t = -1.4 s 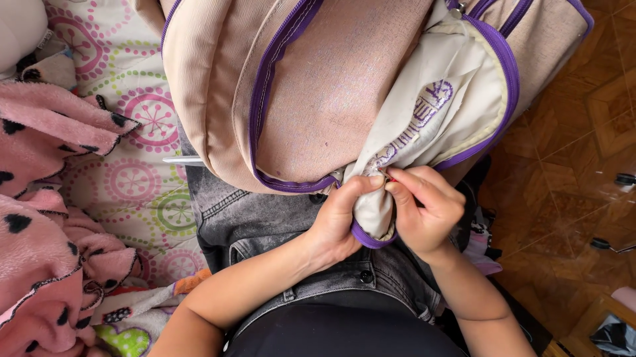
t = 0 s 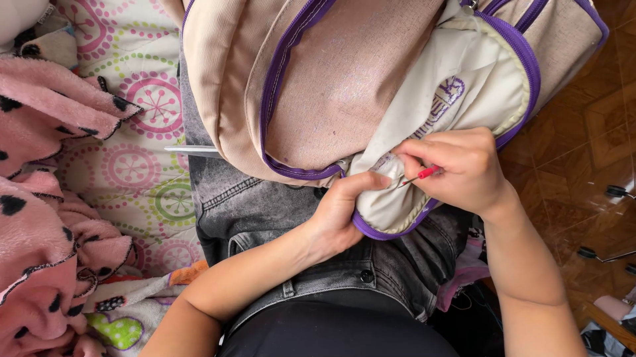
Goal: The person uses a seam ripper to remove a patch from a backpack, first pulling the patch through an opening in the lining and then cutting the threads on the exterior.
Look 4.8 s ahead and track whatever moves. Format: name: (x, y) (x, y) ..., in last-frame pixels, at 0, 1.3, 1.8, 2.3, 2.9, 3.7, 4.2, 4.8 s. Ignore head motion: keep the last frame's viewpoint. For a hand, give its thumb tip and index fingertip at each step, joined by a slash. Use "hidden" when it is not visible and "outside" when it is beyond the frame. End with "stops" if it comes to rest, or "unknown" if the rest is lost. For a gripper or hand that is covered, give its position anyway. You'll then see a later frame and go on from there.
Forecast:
beige backpack with purple trim: (383, 89) (383, 97) (386, 76) (385, 71) (383, 79) (378, 78) (378, 88) (376, 82)
red seam ripper: (425, 174) (427, 162) (427, 154) (443, 166) (432, 168) (420, 141) (423, 132) (439, 136)
left hand: (386, 183)/(404, 161) (403, 175)/(372, 158) (397, 175)/(368, 180) (394, 161)/(377, 166) (391, 170)/(370, 177) (379, 160)/(392, 130) (393, 162)/(381, 157) (389, 162)/(385, 160)
right hand: (404, 153)/(404, 149) (404, 167)/(402, 148) (414, 159)/(398, 144) (414, 161)/(396, 143) (408, 160)/(400, 142) (406, 157)/(389, 145) (403, 165)/(401, 161) (425, 168)/(410, 124)

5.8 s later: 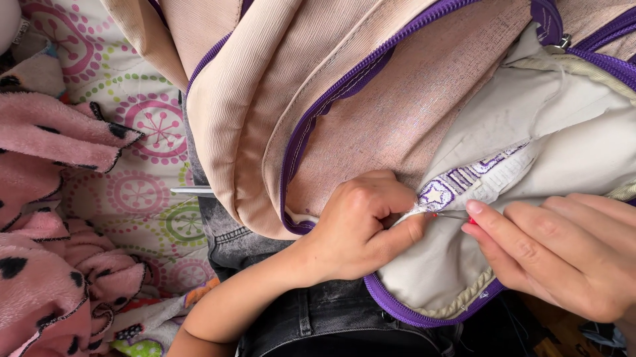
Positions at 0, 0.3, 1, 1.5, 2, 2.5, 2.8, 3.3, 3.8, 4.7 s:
beige backpack with purple trim: (407, 119) (407, 119) (413, 119) (415, 116) (420, 104) (421, 87) (421, 87) (408, 95) (420, 107) (422, 105)
red seam ripper: (470, 219) (467, 218) (467, 214) (451, 211) (437, 208) (536, 213) (448, 244) (432, 240) (450, 206) (449, 233)
left hand: (424, 224)/(417, 221) (423, 221)/(415, 221) (427, 226)/(417, 225) (429, 225)/(413, 225) (433, 223)/(444, 216) (425, 219)/(415, 205) (417, 214)/(400, 205) (411, 207)/(381, 205) (408, 215)/(398, 204) (399, 190)/(401, 170)
right hand: (484, 231)/(474, 206) (483, 225)/(472, 201) (482, 209)/(470, 191) (455, 212)/(454, 192) (443, 211)/(434, 191) (489, 210)/(500, 178) (438, 224)/(431, 204) (439, 210)/(428, 203) (430, 199)/(430, 187) (449, 237)/(453, 225)

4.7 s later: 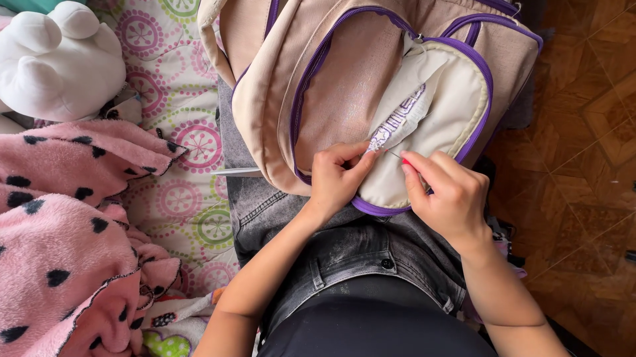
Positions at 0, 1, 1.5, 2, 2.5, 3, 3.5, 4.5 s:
red seam ripper: (404, 161) (399, 161) (393, 164) (395, 169) (390, 170) (397, 152) (404, 158) (420, 143)
left hand: (374, 154)/(373, 142) (375, 155)/(376, 146) (372, 157)/(373, 148) (376, 162)/(379, 151) (377, 170)/(378, 159) (369, 156)/(370, 151) (372, 163)/(372, 151) (378, 165)/(379, 156)
right hand: (406, 164)/(405, 153) (402, 164)/(399, 155) (395, 165)/(393, 154) (396, 169)/(395, 161) (393, 167)/(393, 162) (400, 152)/(397, 146) (381, 162)/(380, 142) (397, 140)/(390, 146)

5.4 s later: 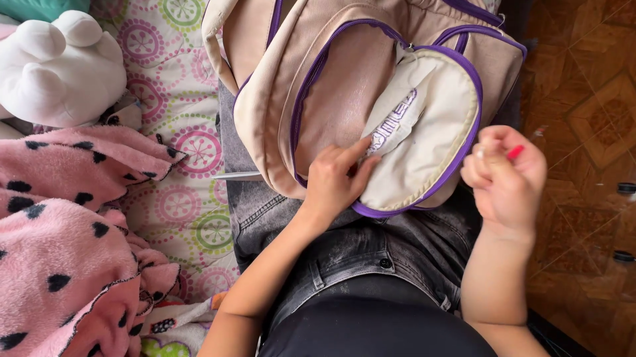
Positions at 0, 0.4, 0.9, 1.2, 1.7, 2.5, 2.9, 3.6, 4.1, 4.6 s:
red seam ripper: (515, 152) (452, 123) (469, 122) (458, 168) (401, 162) (396, 164) (379, 205) hidden hidden hidden
left hand: (377, 162)/(368, 136) (333, 133)/(342, 143) (350, 144)/(355, 148) (386, 157)/(373, 152) (379, 166)/(365, 160) (388, 165)/(388, 150) (393, 166)/(386, 155) (341, 133)/(347, 145) (369, 150)/(366, 145) (368, 155)/(362, 154)
right hand: (494, 140)/(484, 145) (430, 124)/(427, 117) (463, 119)/(449, 117) (427, 152)/(431, 143) (380, 160)/(378, 141) (397, 156)/(396, 154) (379, 186)/(373, 186) (415, 126)/(415, 122) (458, 126)/(438, 117) (442, 145)/(443, 133)

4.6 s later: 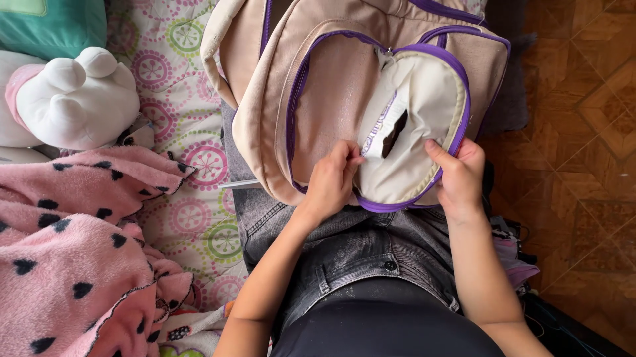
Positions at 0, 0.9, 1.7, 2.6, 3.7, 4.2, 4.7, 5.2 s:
red seam ripper: hidden hidden hidden (369, 155) (358, 166) (419, 139) (381, 158) (372, 156)
left hand: (358, 156)/(353, 155) (328, 181)/(328, 173) (326, 150)/(331, 137) (363, 162)/(353, 148) (342, 146)/(319, 111) (336, 138)/(330, 145) (324, 125)/(329, 124) (344, 135)/(348, 131)
right hand: (430, 141)/(430, 129) (446, 133)/(443, 123) (398, 149)/(389, 141) (358, 148)/(358, 139) (334, 165)/(332, 162) (393, 136)/(392, 128) (374, 158)/(378, 149) (366, 157)/(370, 151)

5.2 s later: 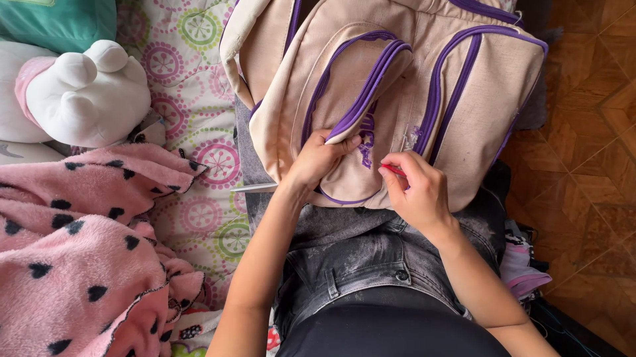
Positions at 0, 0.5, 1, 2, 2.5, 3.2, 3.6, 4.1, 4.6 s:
beige backpack with purple trim: (386, 101) (384, 105) (383, 105) (382, 106) (381, 107) (381, 107) (378, 107) stops
red seam ripper: (390, 168) (387, 167) (386, 167) (394, 157) (389, 160) (383, 164) (399, 169) (420, 148) (385, 185)
left hand: (359, 141)/(363, 137) (358, 149)/(359, 146) (357, 153)/(360, 146) (354, 153)/(359, 144) (357, 158)/(360, 153) (354, 162)/(357, 143) (361, 174)/(367, 156) (362, 173)/(365, 151) (357, 168)/(360, 158)
right hand: (383, 168)/(388, 162) (385, 161)/(388, 158) (389, 165)/(394, 162) (377, 154)/(385, 150) (362, 174)/(377, 169) (371, 158)/(373, 154) (391, 175)/(391, 182) (407, 145)/(407, 137) (382, 190)/(386, 181)

